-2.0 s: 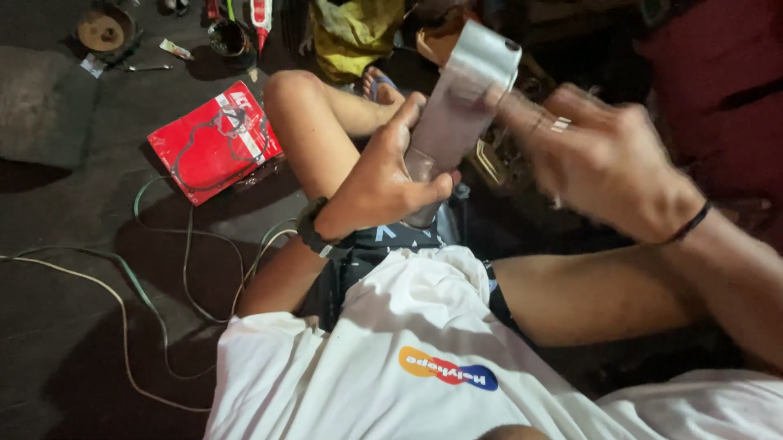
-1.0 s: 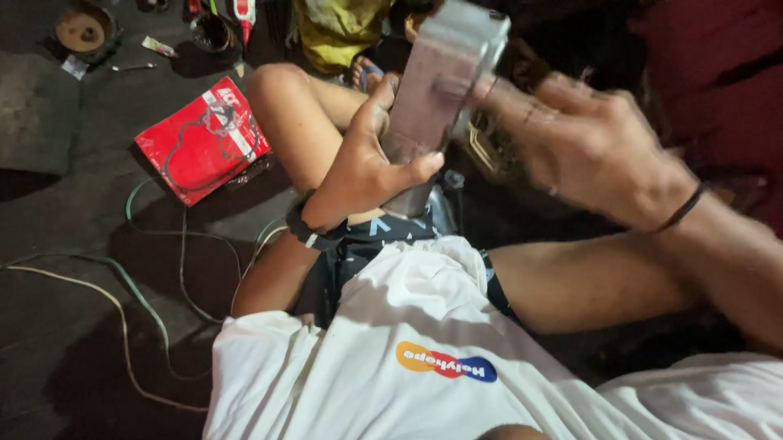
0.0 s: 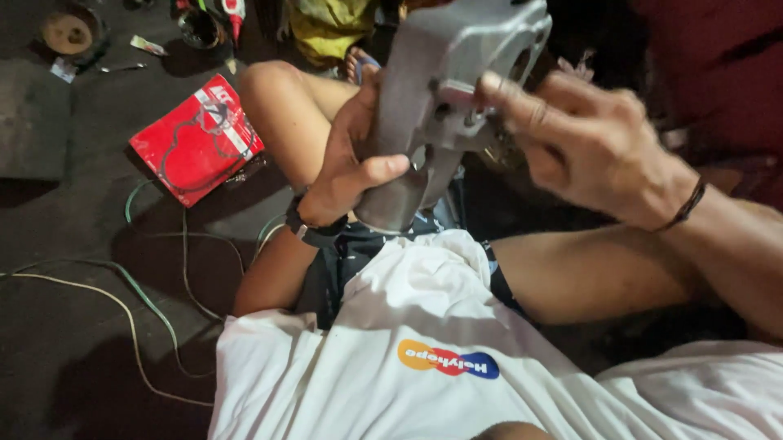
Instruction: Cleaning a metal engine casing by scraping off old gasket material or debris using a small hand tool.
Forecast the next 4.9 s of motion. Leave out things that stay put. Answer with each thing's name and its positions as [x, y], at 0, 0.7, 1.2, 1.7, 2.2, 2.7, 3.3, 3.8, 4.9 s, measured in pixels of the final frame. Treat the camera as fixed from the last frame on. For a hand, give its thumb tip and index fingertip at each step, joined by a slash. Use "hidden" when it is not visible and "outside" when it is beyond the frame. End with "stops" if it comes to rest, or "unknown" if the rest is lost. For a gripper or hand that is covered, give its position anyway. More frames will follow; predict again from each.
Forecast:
silver metal engine casing: [438, 104] [439, 107] [437, 108] [441, 100] [446, 101] [444, 101] [441, 87] [454, 85] [454, 94]
small pink-handled brush: [467, 94] [478, 73] [486, 69] [456, 111] [465, 92] [473, 67] [456, 88] [440, 120] [481, 78]
left hand: [395, 163]/[404, 77] [399, 173]/[409, 83] [416, 170]/[407, 78] [412, 173]/[398, 79] [428, 175]/[417, 82] [440, 178]/[433, 92] [439, 164]/[429, 83] [441, 171]/[414, 75] [448, 177]/[429, 85]
right hand: [528, 121]/[485, 85] [532, 105]/[495, 65] [542, 102]/[501, 60] [527, 132]/[474, 103] [534, 129]/[483, 85] [531, 90]/[484, 51] [521, 110]/[467, 75] [519, 143]/[451, 110] [540, 98]/[488, 64]

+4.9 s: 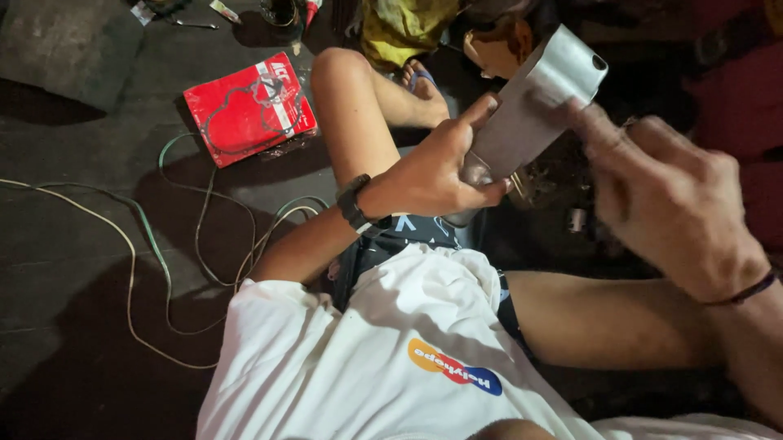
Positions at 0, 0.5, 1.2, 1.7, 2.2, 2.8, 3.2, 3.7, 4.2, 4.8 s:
small pink-handled brush: [560, 110] [496, 171] [497, 164] [547, 115] [503, 161] [497, 165] [507, 158] [548, 121] [530, 137] [509, 153]
left hand: [498, 193]/[506, 103] [502, 199]/[517, 131] [495, 195]/[512, 111] [490, 194]/[502, 102] [490, 198]/[502, 108] [494, 198]/[510, 109] [486, 203]/[496, 106] [491, 204]/[504, 112] [497, 198]/[503, 104] [494, 190]/[501, 96]
right hand: [610, 143]/[574, 98] [571, 197]/[509, 159] [576, 194]/[513, 151] [611, 156]/[567, 109] [578, 192]/[519, 148] [566, 193]/[514, 149] [573, 186]/[525, 143] [601, 165]/[557, 112] [595, 171]/[549, 123] [577, 188]/[527, 142]

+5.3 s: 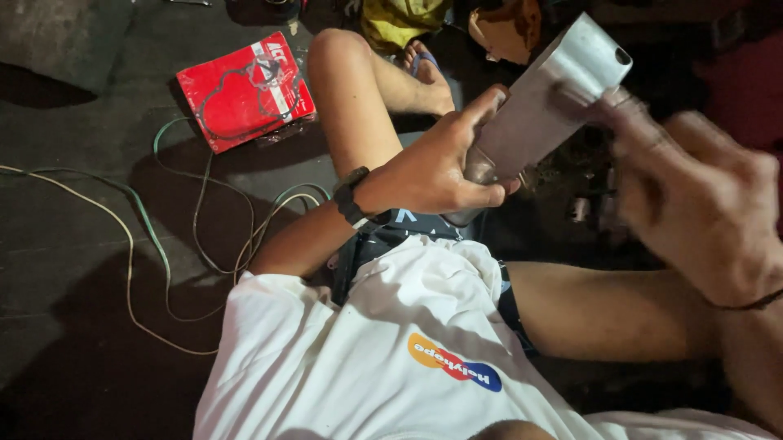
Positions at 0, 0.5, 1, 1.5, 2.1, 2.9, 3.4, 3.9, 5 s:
silver metal engine casing: [541, 110] [542, 112] [537, 112] [601, 96] [624, 108] [579, 101] [573, 104] [593, 141] [552, 107]
small pink-handled brush: [587, 106] [560, 128] [591, 119] [605, 133] [657, 103] [600, 102] [578, 123] [639, 128] [533, 150]
left hand: [498, 195]/[507, 95] [496, 197]/[499, 96] [501, 194]/[508, 95] [547, 192]/[573, 63] [579, 191]/[599, 81] [554, 171]/[560, 77] [546, 164]/[540, 82] [560, 207]/[581, 112] [520, 180]/[525, 88]
right hand: [641, 151]/[609, 100] [617, 173]/[574, 115] [650, 168]/[617, 118] [675, 190]/[632, 133] [715, 160]/[685, 90] [658, 146]/[617, 88] [631, 164]/[592, 112] [691, 178]/[665, 122] [599, 182]/[552, 143]

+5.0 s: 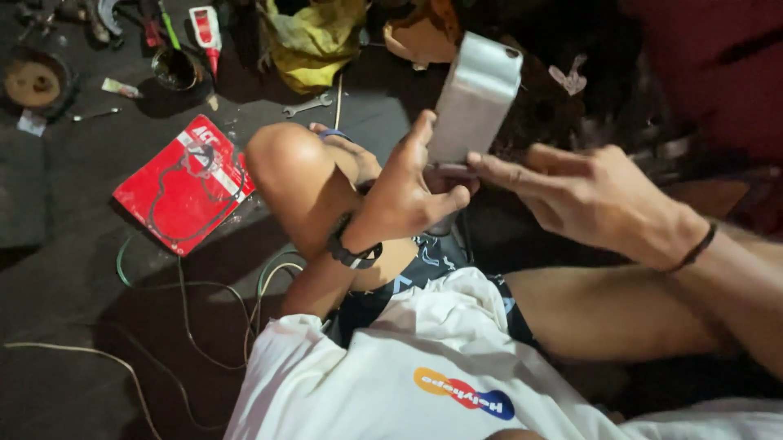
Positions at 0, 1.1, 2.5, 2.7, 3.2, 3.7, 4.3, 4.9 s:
silver metal engine casing: [467, 125] [459, 129] [457, 120] [458, 123] [482, 112] [530, 93] [488, 100] [482, 110]
small pink-handled brush: [460, 169] [484, 176] [498, 139] [510, 119] [498, 156] [584, 96] [549, 100] [539, 107]
left hand: [461, 195]/[441, 114] [454, 188]/[451, 130] [456, 182]/[432, 110] [460, 179]/[430, 112] [472, 177]/[449, 100] [520, 168]/[508, 62] [486, 166]/[457, 88] [478, 173]/[451, 96]
right hand: [527, 180]/[471, 161] [518, 186]/[521, 176] [546, 175]/[535, 164] [549, 137]/[547, 128] [542, 170]/[527, 150] [617, 131]/[598, 114] [591, 122]/[579, 103] [579, 125]/[569, 104]

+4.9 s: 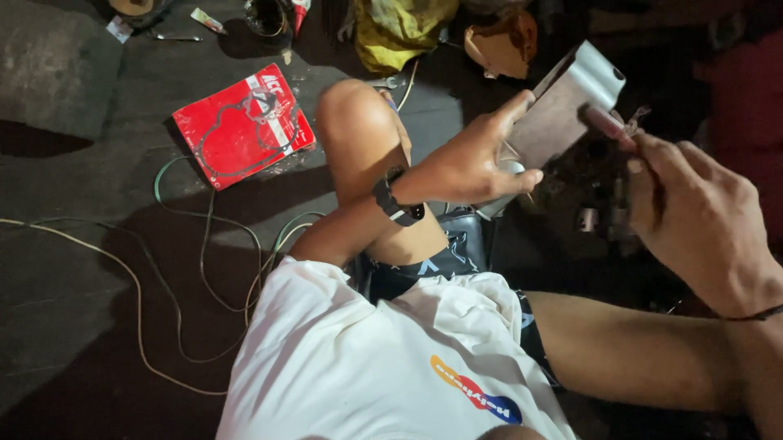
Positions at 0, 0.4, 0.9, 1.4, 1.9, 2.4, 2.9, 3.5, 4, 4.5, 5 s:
silver metal engine casing: [553, 117] [562, 117] [569, 117] [558, 130] [555, 132] [547, 140] [550, 136] [535, 118] [500, 118] [466, 128] [396, 149]
small pink-handled brush: [612, 130] [597, 146] [586, 156] [592, 148] [575, 158] [569, 156] [557, 164] [550, 133] [544, 120] [496, 166] [442, 151]
left hand: [530, 178]/[525, 96] [534, 180]/[536, 93] [540, 177]/[544, 92] [534, 188]/[531, 106] [528, 190]/[529, 108] [523, 193]/[528, 117] [525, 192]/[531, 110] [510, 190]/[522, 91] [488, 183]/[478, 85] [459, 196]/[462, 101] [402, 225]/[355, 139]
right hand: [647, 157]/[643, 134] [639, 179]/[631, 158] [625, 186]/[616, 161] [626, 188]/[623, 182] [614, 190]/[608, 176] [606, 187]/[603, 169] [602, 190]/[591, 169] [604, 155]/[596, 134] [594, 139]/[585, 118] [550, 193]/[530, 174] [494, 163]/[464, 144]

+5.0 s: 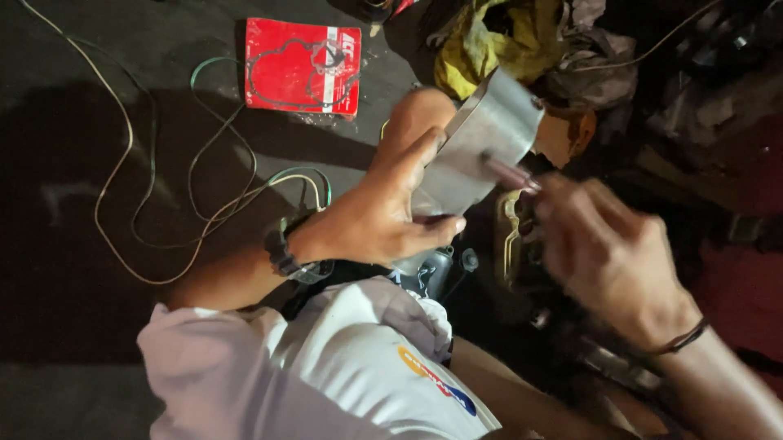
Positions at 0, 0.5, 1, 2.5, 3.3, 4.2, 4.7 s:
silver metal engine casing: [471, 159] [452, 191] [461, 204] [459, 209] [478, 211] [470, 210] [463, 212]
small pink-handled brush: [515, 177] [501, 204] [486, 231] [499, 226] [481, 240] [472, 236] [476, 235]
left hand: [446, 230]/[436, 134] [427, 260]/[421, 177] [438, 257]/[433, 181] [440, 263]/[446, 196] [447, 267]/[464, 201] [445, 263]/[461, 198] [442, 262]/[452, 215]
right hand: [557, 207]/[541, 180] [545, 234]/[535, 205] [528, 261]/[524, 239] [538, 264]/[542, 230] [526, 271]/[510, 235] [518, 263]/[504, 233] [523, 265]/[503, 233]

